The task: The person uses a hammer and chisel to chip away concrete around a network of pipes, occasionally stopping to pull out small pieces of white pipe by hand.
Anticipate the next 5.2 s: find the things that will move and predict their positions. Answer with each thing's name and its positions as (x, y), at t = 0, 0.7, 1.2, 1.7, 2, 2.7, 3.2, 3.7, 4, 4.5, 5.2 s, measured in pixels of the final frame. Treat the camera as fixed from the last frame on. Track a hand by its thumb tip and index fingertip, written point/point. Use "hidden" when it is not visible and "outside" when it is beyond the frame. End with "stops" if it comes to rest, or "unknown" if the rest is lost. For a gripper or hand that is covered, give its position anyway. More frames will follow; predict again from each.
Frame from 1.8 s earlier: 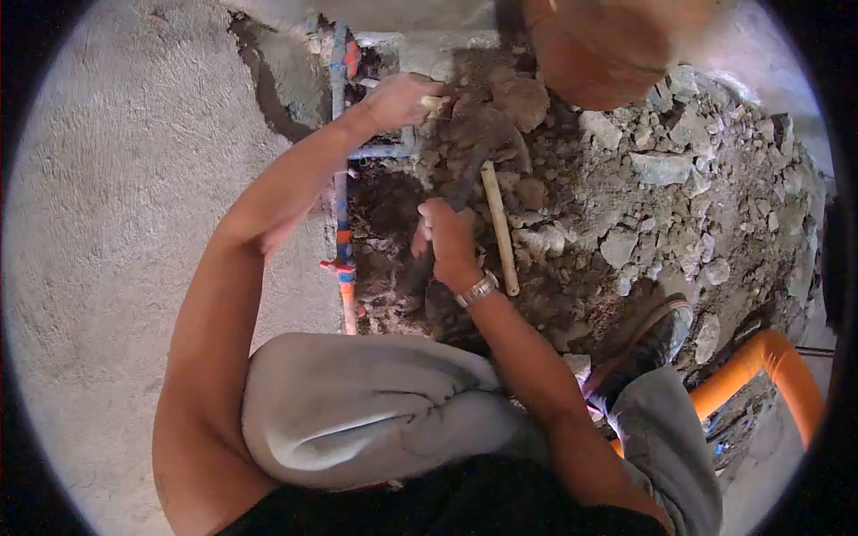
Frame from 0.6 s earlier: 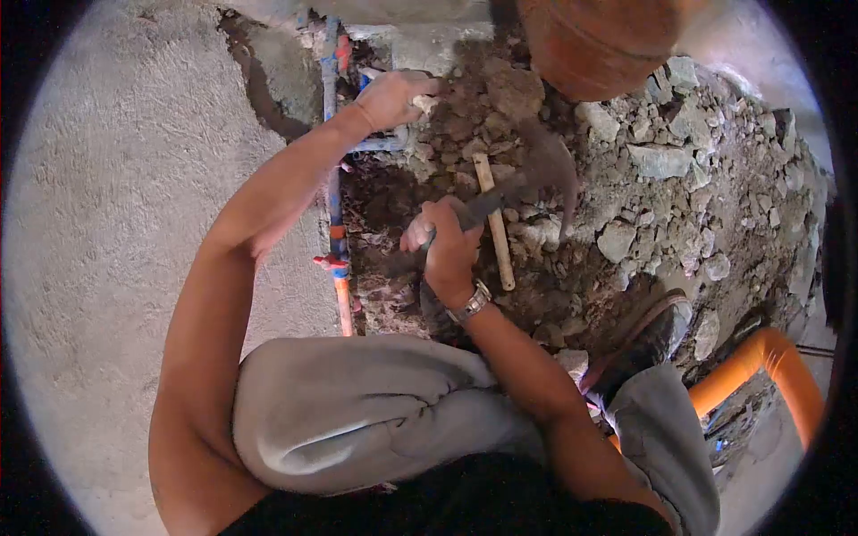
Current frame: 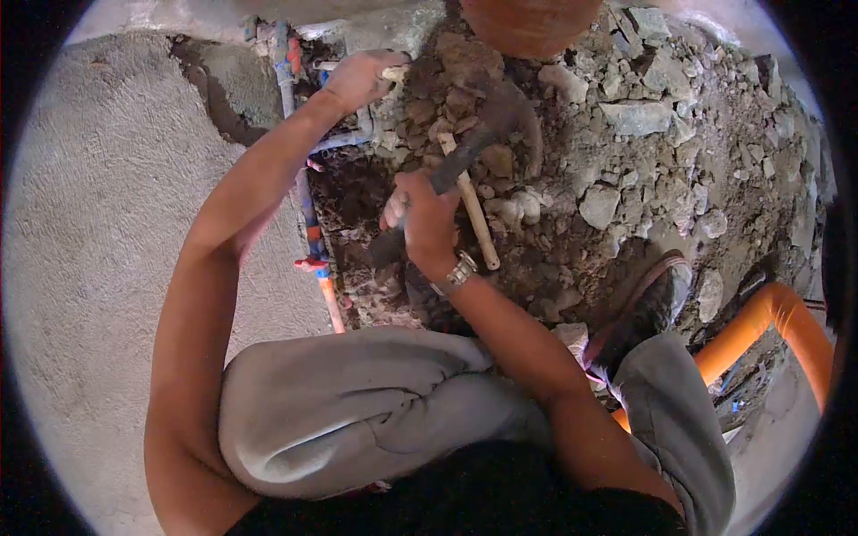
claw hammer with dark handle: (456, 163) (442, 172) (443, 183) (452, 173) (451, 173) (433, 166) (480, 115) (461, 118) stops
chisel with blue band and cream grip: (362, 70) (353, 85) (364, 83) (368, 80) (367, 80) (367, 79) (454, 168) (401, 317) stops
left hand: (382, 85)/(403, 59) (379, 102)/(399, 73) (390, 97)/(411, 68) (391, 99)/(411, 67) (392, 97)/(415, 63) (394, 99)/(416, 68) (451, 209)/(451, 156) (322, 196)/(325, 203) (268, 80)/(274, 76) (289, 55)/(295, 54) (277, 58)/(280, 61)
right hand: (400, 175)/(404, 203) (391, 194)/(399, 211) (393, 192)/(404, 212) (402, 189)/(412, 209) (404, 182)/(411, 200) (405, 179)/(414, 199) (470, 145)/(473, 156) (458, 146)/(471, 154) stops

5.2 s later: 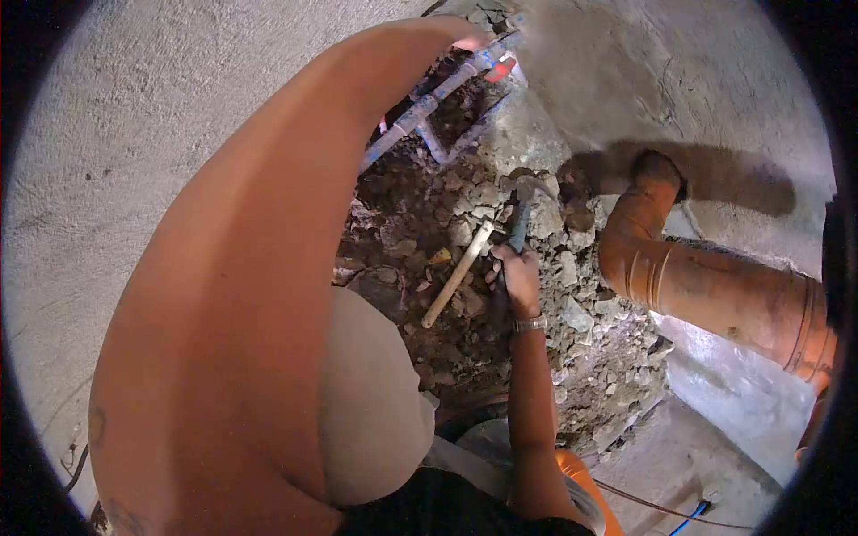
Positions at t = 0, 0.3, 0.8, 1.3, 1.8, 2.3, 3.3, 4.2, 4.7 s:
pale wooden handle stick: (457, 275) (457, 275) (467, 256) (467, 258) (466, 261) (467, 265) (435, 37) (541, 118) (463, 46)
left hand: (492, 50)/(476, 45) (493, 58)/(486, 52) (455, 293)/(464, 270) (453, 299)/(470, 277) (446, 309)/(461, 274) (448, 295)/(449, 245) (429, 66)/(433, 28) (438, 284)/(448, 266) (464, 36)/(474, 34)

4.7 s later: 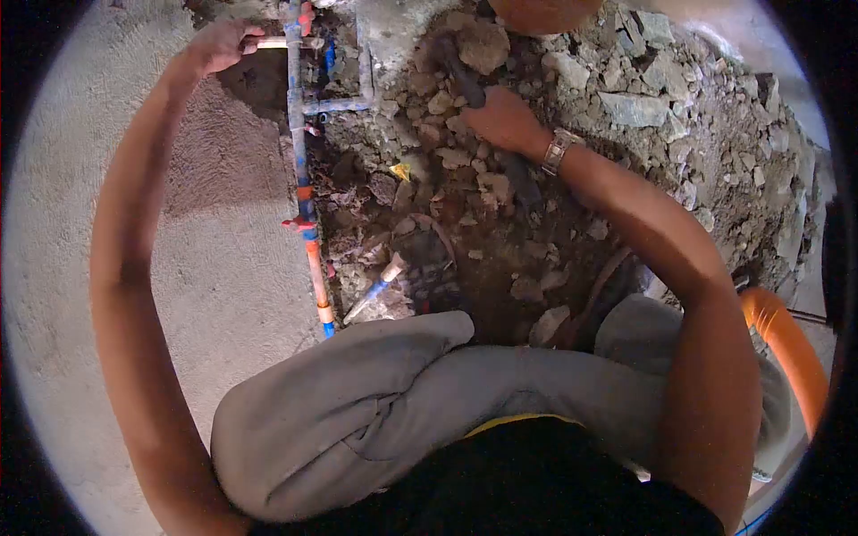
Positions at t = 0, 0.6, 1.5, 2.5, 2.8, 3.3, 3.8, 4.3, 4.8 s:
claw hammer with dark handle: (473, 94) (412, 75) (349, 48) (347, 60) (348, 56) (354, 48) (357, 52) (349, 57) (349, 50)
right hand: (464, 116)/(486, 120) (398, 97)/(419, 120) (328, 62)/(334, 78) (338, 72)/(344, 87) (337, 65)/(341, 87) (336, 61)/(340, 78) (338, 66)/(344, 86) (336, 71)/(341, 87) (333, 63)/(337, 84)

